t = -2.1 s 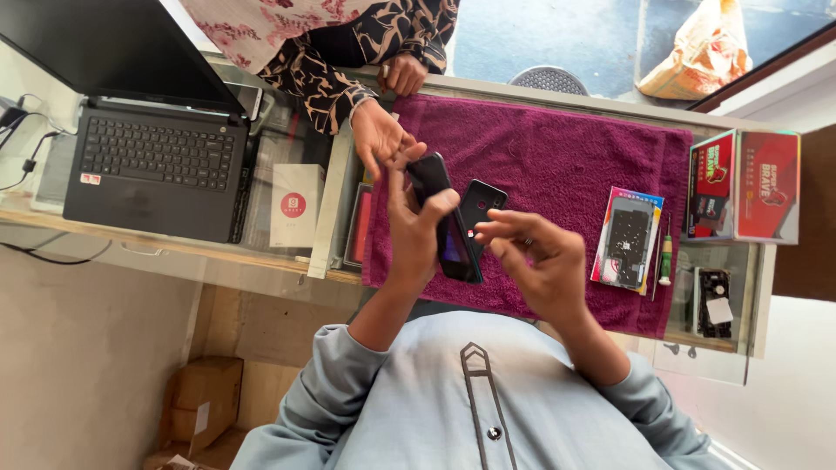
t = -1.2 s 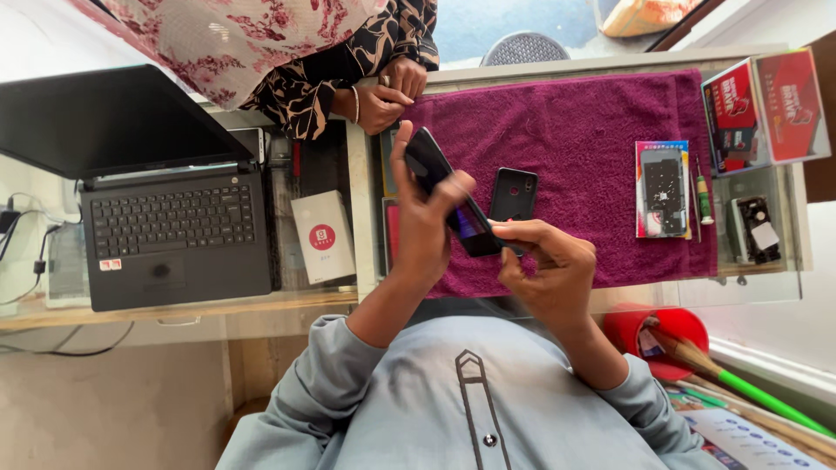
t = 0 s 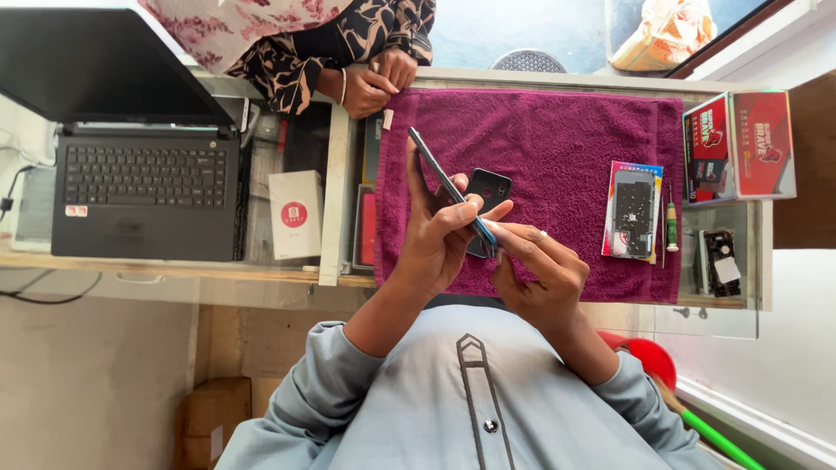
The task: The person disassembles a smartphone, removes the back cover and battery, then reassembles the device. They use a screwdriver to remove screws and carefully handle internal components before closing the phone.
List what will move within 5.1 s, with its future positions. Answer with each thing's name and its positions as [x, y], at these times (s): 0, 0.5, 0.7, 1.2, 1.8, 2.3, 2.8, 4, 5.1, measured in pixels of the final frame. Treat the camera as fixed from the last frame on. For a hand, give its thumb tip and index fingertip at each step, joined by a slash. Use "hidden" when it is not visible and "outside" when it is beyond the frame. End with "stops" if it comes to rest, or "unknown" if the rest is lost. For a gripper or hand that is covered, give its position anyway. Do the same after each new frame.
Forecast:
smartphone body: [452, 189] [456, 186] [455, 191] [461, 200] [470, 225] [467, 233] [470, 241] [487, 257] [495, 252]
dark phone back cover: [453, 189] [458, 186] [456, 191] [463, 199] [467, 225] [464, 233] [468, 241] [484, 257] [495, 252]
left hand: [467, 208]/[410, 138] [463, 198]/[421, 136] [460, 199]/[423, 144] [478, 231]/[417, 153] [498, 258]/[422, 160] [491, 269]/[431, 171] [495, 275]/[435, 179] [508, 292]/[462, 191] [501, 298]/[477, 188]
right hand: [500, 244]/[492, 221] [497, 243]/[492, 214] [496, 249]/[488, 215] [489, 255]/[513, 226] [497, 241]/[492, 231] [491, 245]/[480, 203] [487, 238]/[479, 218] [497, 215]/[488, 205] [517, 209]/[488, 197]

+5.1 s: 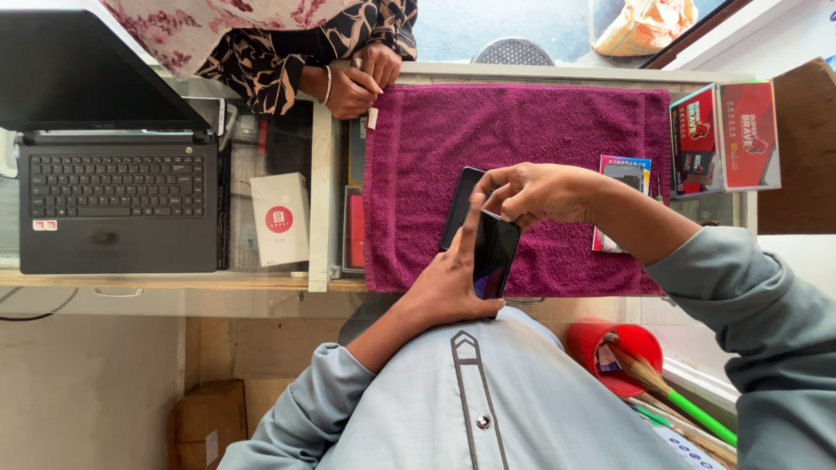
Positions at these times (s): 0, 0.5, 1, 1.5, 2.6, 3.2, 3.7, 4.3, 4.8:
smartphone body: [491, 258] [498, 254] [496, 255] [480, 259] [456, 258] [438, 243] [387, 239] [402, 249] [380, 251]
dark phone back cover: [491, 258] [499, 253] [499, 256] [488, 258] [504, 256] [515, 233] [486, 214] [451, 213] [426, 212]
white phone battery with green tab: hidden hidden hidden hidden [458, 267] [438, 252] [390, 247] [401, 259] [380, 262]
left hand: [499, 305]/[471, 194] [504, 302]/[464, 193] [502, 298]/[461, 194] [494, 297]/[464, 192] [450, 279]/[474, 245] [427, 249]/[452, 197] [374, 228]/[404, 194] [406, 245]/[426, 219] [382, 248]/[398, 216]
right hand: [512, 214]/[483, 202] [494, 205]/[493, 209] [475, 202]/[481, 205] [484, 210]/[479, 195] [508, 200]/[493, 193] [541, 201]/[535, 188] [517, 195]/[516, 184] [475, 189]/[473, 181] [475, 225]/[476, 217]

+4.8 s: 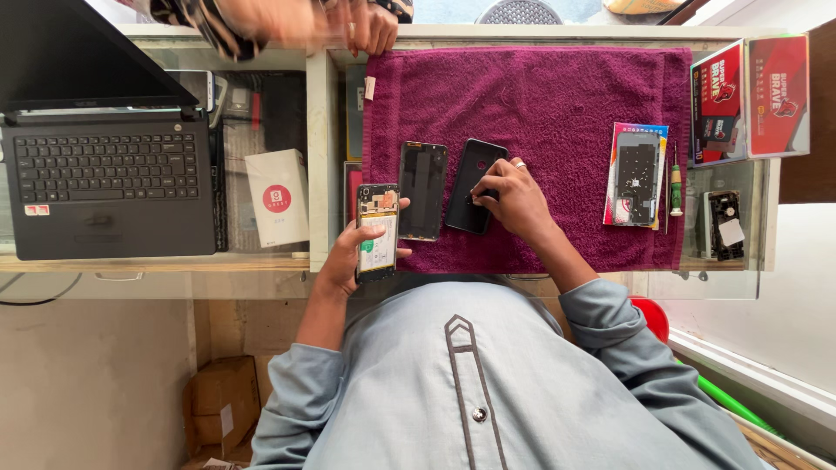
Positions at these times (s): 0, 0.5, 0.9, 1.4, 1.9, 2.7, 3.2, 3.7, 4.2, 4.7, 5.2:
smartphone body: [378, 231] [419, 226] [440, 222] [438, 217] [404, 216] [400, 219] [417, 218] [440, 217] stops
dark phone back cover: [422, 191] [464, 192] [482, 185] stops
white phone battery with green tab: [378, 243] [417, 239] [438, 234] [434, 231] [407, 227] [403, 229] [420, 229] [441, 229] [443, 233] [452, 225] [447, 230]
small SIM tray with red and white card: [473, 197] [512, 187] [521, 194] [489, 195] [474, 193] stops
left hand: [379, 229]/[395, 195] [424, 224]/[440, 195] [459, 227]/[463, 197] [454, 217]/[464, 190] [411, 211]/[428, 179] [355, 188]/[428, 174] [375, 184]/[448, 170] [391, 181]/[476, 172] [384, 181]/[482, 175] [402, 168]/[490, 171] [400, 173]/[484, 173]
right hand: [476, 203]/[477, 194] [513, 192]/[515, 185] [515, 195]/[519, 190] [491, 196]/[491, 191] [480, 216]/[480, 211] [480, 225]/[488, 224] [641, 168]/[777, 112] outside outside outside [648, 173]/[650, 172]

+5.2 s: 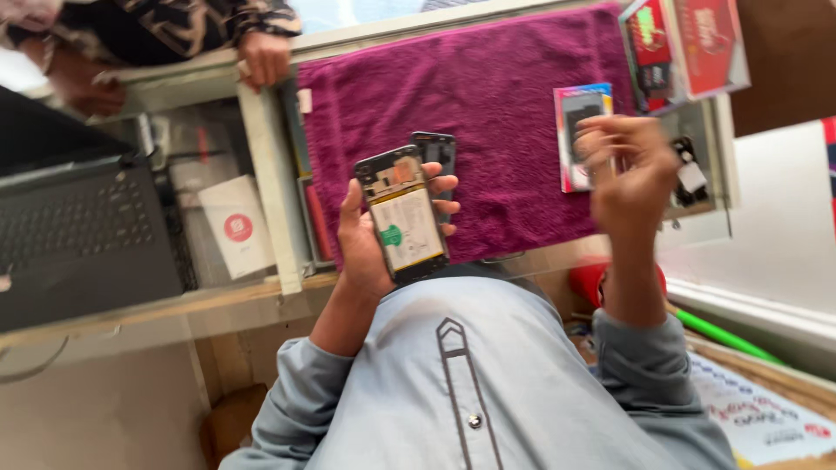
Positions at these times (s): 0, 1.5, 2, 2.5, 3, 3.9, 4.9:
smartphone body: [402, 214] [391, 227] [388, 230] [387, 229] [389, 229] [396, 227] [409, 230]
green-handled screwdriver: hidden [471, 209] [470, 209] [466, 211] [440, 225] [449, 221] [453, 212]
white phone battery with green tab: [406, 227] [398, 240] [394, 242] [394, 241] [394, 241] [399, 241] [411, 243]
left hand: [347, 179]/[433, 164] [336, 194]/[410, 168] [331, 191]/[410, 168] [330, 196]/[409, 169] [339, 197]/[406, 169] [375, 201]/[413, 173] [389, 190]/[429, 183]
right hand: [593, 136]/[596, 134] [475, 212]/[478, 196] [478, 209]/[481, 196] [476, 214]/[479, 199] [451, 227]/[453, 212] [446, 228]/[456, 213] [454, 210]/[457, 204]

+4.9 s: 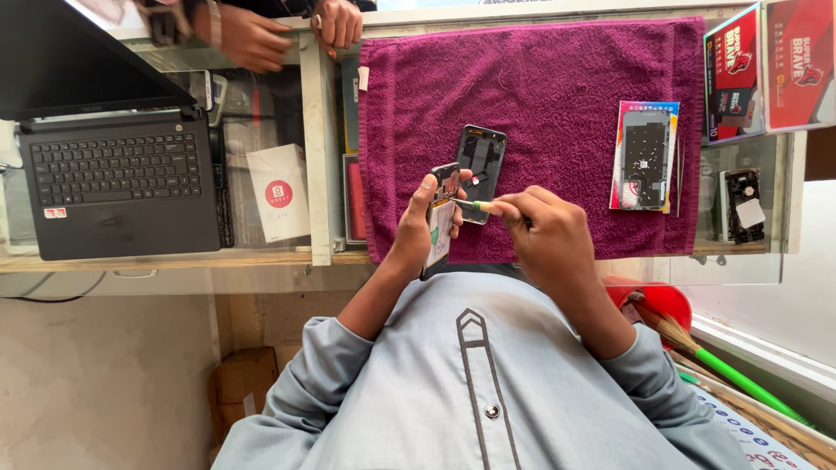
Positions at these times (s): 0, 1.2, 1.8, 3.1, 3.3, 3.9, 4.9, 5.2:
smartphone body: [440, 221] [446, 217] [445, 206] [448, 206] [453, 214] [449, 223] [439, 191] [439, 193]
green-handled screwdriver: [491, 209] [512, 206] [523, 200] [571, 183] stops
white phone battery with green tab: [440, 234] [446, 229] [444, 217] [450, 219] [454, 230] [449, 238] [443, 204] [443, 206]
left hand: [426, 178]/[466, 176] [439, 169]/[474, 177] [437, 154]/[472, 168] [407, 152]/[479, 159] [424, 173]/[476, 168] [430, 176]/[480, 191] [405, 183]/[451, 142] [406, 186]/[450, 145]
right hand: [491, 206]/[494, 201] [500, 208]/[502, 192] [515, 206]/[520, 193] [499, 197]/[508, 194] [469, 199]/[474, 189] [474, 206]/[478, 192] [439, 231]/[447, 224] [444, 228]/[450, 219]

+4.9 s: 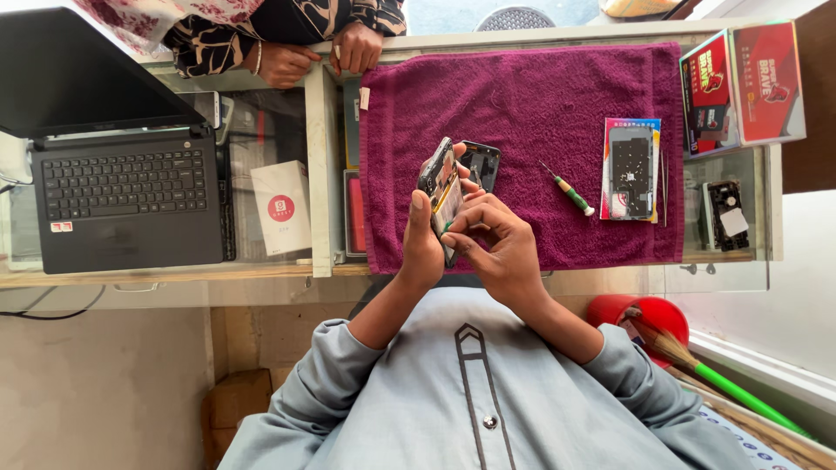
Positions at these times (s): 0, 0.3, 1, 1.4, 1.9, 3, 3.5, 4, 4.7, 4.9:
smartphone body: [443, 200] [443, 202] [449, 201] [453, 209] [459, 229] [464, 265] stops
white phone battery with green tab: [447, 211] [447, 213] [453, 212] [458, 217] [463, 231] [468, 271] [466, 272] [465, 273] [472, 283] [477, 281]
left hand: [411, 191]/[453, 153] [412, 193]/[453, 156] [417, 180]/[465, 155] [442, 185]/[474, 164] [450, 188]/[485, 182] [468, 257]/[484, 221] [464, 274]/[492, 222] [461, 277]/[490, 218] [457, 277]/[485, 218] [462, 282]/[484, 220]
right hand: [442, 238]/[451, 231] [447, 235]/[453, 227] [456, 231]/[461, 229] [449, 238]/[462, 243] [457, 243]/[469, 251] [465, 280]/[451, 275] [462, 288]/[477, 299] [459, 294]/[482, 302] [471, 285]/[498, 301] [478, 287]/[503, 299]

